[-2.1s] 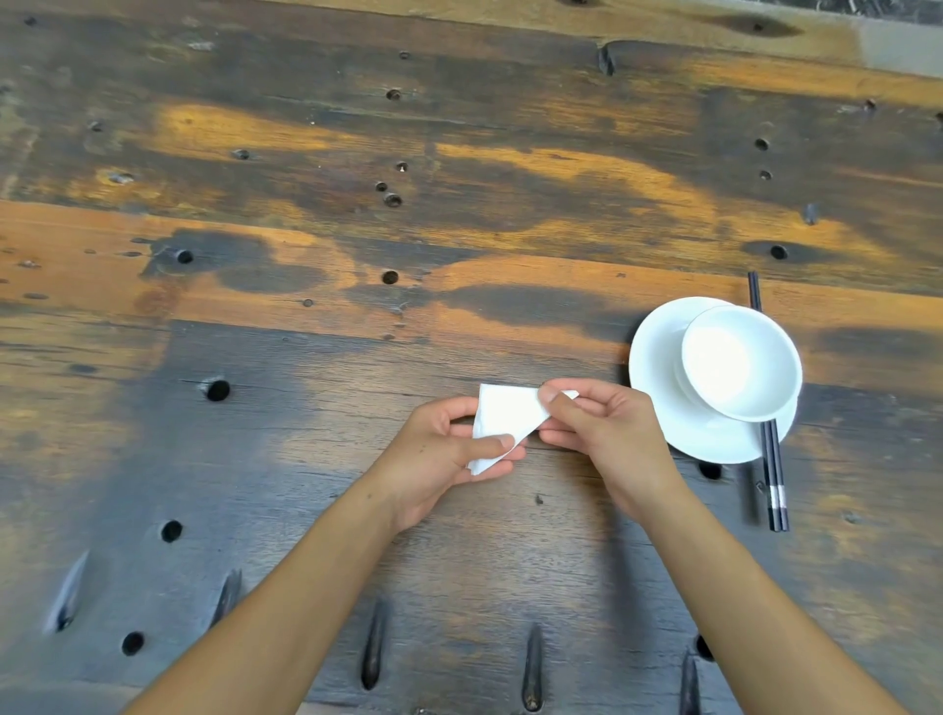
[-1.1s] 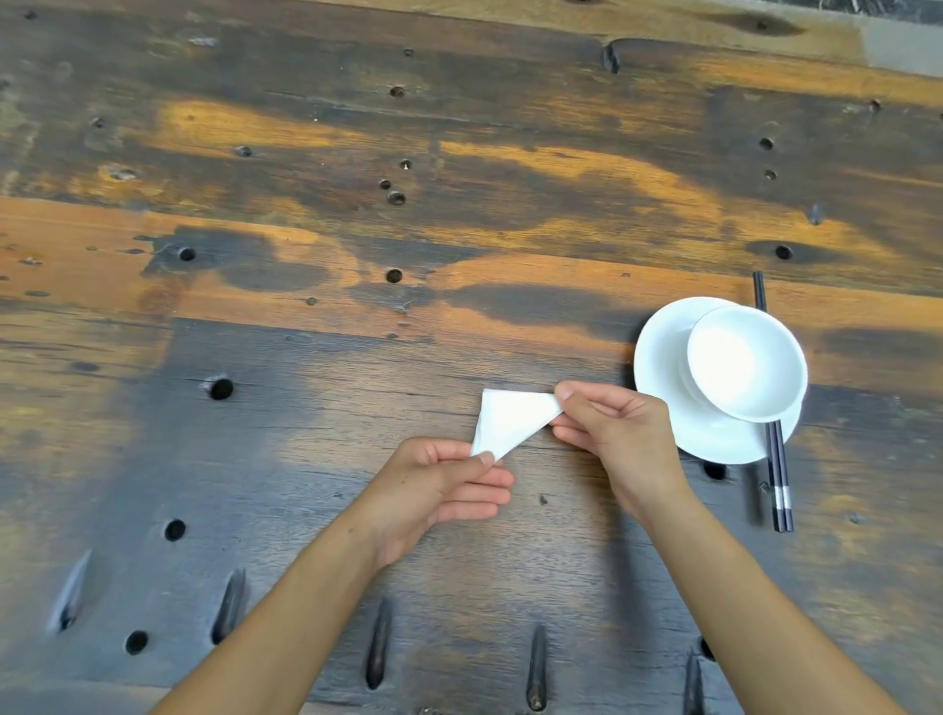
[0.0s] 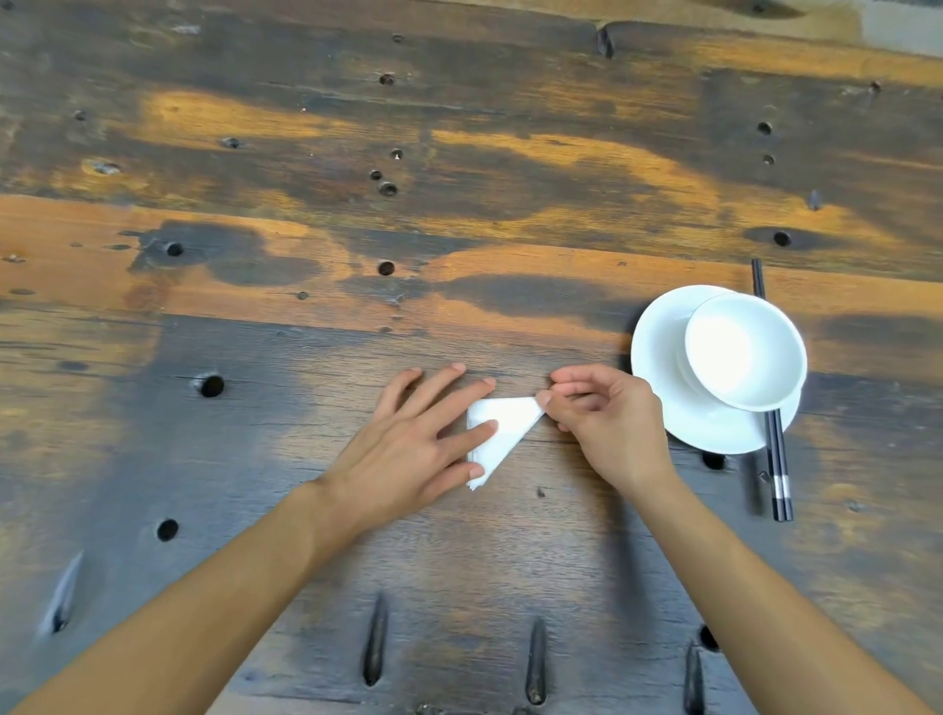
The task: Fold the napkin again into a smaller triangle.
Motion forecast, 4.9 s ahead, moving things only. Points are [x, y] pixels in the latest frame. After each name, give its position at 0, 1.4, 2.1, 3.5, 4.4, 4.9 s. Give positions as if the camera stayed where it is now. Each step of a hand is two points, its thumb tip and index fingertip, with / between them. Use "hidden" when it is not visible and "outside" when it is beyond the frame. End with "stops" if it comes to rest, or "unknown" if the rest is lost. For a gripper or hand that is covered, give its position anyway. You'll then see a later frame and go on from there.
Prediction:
left hand: [476, 466]/[482, 427] [487, 464]/[474, 400] [482, 458]/[480, 393] stops
right hand: [542, 396]/[553, 382] [523, 463]/[530, 399] [522, 463]/[530, 398] [488, 474]/[535, 394] [480, 487]/[526, 401] [477, 484]/[527, 398]

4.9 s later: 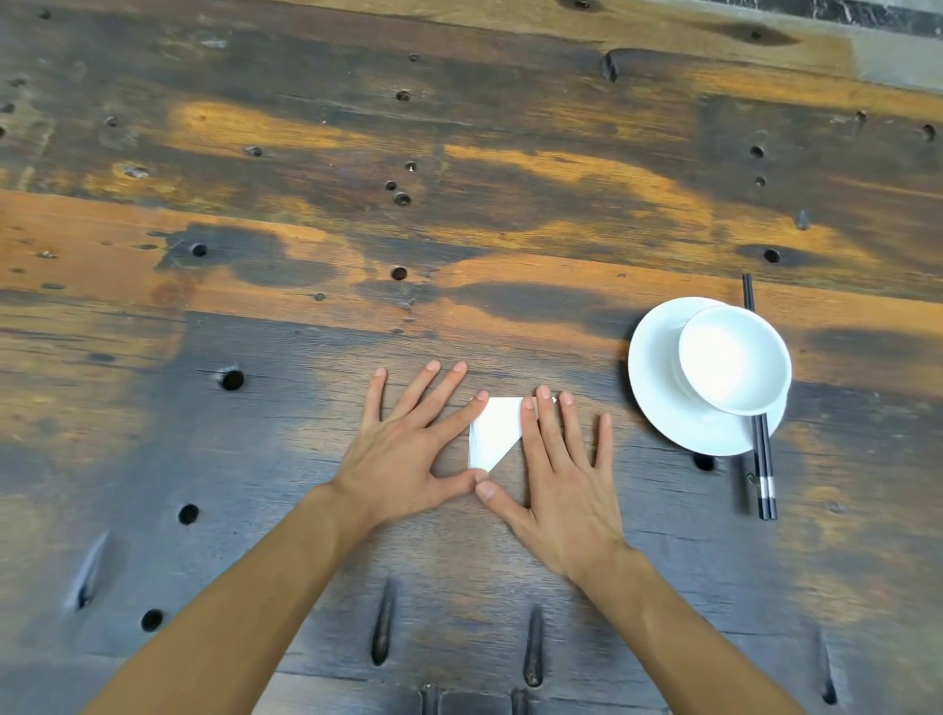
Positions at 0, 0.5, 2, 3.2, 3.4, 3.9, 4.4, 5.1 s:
white paper napkin: [498, 425] [495, 424] [497, 425] [504, 416] [499, 415] [474, 423] [503, 411] [570, 372]
left hand: [483, 470]/[484, 388] [483, 473]/[485, 386] [465, 492]/[484, 440] [502, 424]/[500, 408] [491, 424]/[487, 401] [493, 395]/[489, 397] [497, 385]/[493, 383] [552, 361]/[548, 360]
right hand: [482, 478]/[529, 399] [473, 486]/[532, 408] [455, 516]/[532, 396] [521, 408]/[516, 404] [520, 410]/[517, 406] [495, 419]/[497, 412] [544, 384]/[550, 375] [585, 406]/[584, 410]

